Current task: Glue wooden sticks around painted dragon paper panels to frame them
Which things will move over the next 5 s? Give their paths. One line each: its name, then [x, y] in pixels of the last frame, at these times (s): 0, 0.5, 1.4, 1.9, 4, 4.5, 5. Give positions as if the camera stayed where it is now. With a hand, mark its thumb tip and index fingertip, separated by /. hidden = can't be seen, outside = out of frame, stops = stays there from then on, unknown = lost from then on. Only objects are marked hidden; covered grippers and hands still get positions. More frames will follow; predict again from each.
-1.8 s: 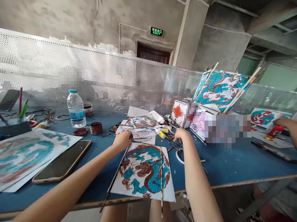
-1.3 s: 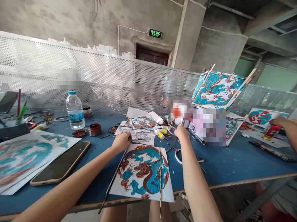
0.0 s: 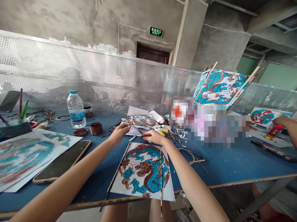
smartphone in beige case: [64, 161] [64, 161] [64, 161] [64, 161] hidden [80, 151] [93, 142]
right hand: [143, 138]/[140, 139] [137, 139]/[137, 134] [143, 134]/[143, 129] [142, 135]/[141, 134] [147, 129]/[150, 136] stops

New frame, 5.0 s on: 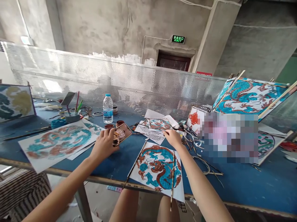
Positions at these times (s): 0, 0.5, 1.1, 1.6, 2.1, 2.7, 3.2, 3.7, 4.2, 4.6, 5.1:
smartphone in beige case: [119, 134] [120, 133] [109, 142] [107, 142] stops
left hand: [117, 144]/[115, 129] [121, 142]/[117, 130] [113, 142]/[106, 135] unknown
right hand: [163, 131]/[165, 137] [163, 131]/[165, 137] [163, 133]/[165, 137] [164, 133]/[165, 137] [186, 135]/[184, 134] [181, 140]/[180, 140] [184, 129]/[182, 126] [185, 144]/[186, 141] [182, 135]/[183, 137] [204, 123]/[203, 123] [211, 161]/[211, 163]

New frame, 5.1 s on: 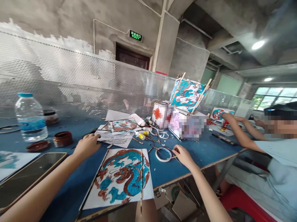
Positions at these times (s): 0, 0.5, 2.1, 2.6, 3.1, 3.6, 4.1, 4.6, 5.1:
thin wooden stick: hidden hidden hidden outside [61, 143] [123, 143] [126, 148] stops
right hand: [174, 150]/[174, 152] [171, 145]/[172, 147] [138, 138]/[139, 139] [138, 138]/[138, 140] [136, 131]/[134, 132] [135, 143]/[134, 144] [140, 147]/[138, 147] [140, 147]/[138, 148] [140, 150]/[137, 150]

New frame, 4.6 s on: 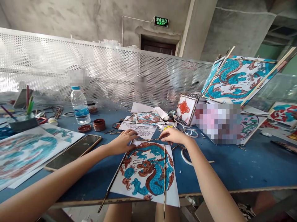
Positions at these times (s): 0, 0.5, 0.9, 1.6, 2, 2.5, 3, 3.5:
right hand: [162, 141]/[159, 141] [162, 143]/[159, 143] [161, 146]/[158, 145] [162, 145]/[159, 145] [164, 143]/[161, 142] [161, 146]/[159, 146] [161, 147]/[158, 146] [166, 146]/[166, 144]

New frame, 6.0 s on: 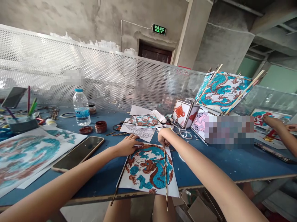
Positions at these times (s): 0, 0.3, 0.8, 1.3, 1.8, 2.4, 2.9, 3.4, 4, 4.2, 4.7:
left hand: [137, 147]/[144, 145] [137, 147]/[145, 145] [136, 147]/[145, 144] [136, 147]/[145, 145] [136, 144]/[144, 143] [136, 145]/[145, 144] [135, 146]/[144, 145] [137, 146]/[145, 145] [136, 146]/[144, 141] [136, 145]/[141, 133] [133, 145]/[139, 135]

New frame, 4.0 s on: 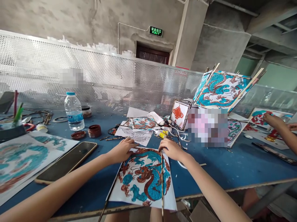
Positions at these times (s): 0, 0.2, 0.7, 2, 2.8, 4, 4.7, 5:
dragon painting with two side sticks: [142, 176] [143, 176] [142, 177] [139, 153] [139, 154] stops
yellow and white glue bottle: [164, 132] [164, 132] [164, 132] [164, 132] [162, 133] [164, 121] [162, 125] [162, 125]
left hand: [131, 151]/[140, 146] [131, 150]/[137, 137] [128, 151]/[134, 139] [123, 142]/[120, 128] [123, 153]/[126, 132] [121, 159]/[128, 136] [125, 149]/[131, 146] [131, 143]/[132, 141]
right hand: [165, 148]/[160, 152] [164, 145]/[162, 146] [164, 154]/[166, 151] [172, 142]/[173, 138] [162, 138]/[165, 135] [166, 121]/[167, 121] [165, 123]/[165, 123] [164, 124]/[162, 125]

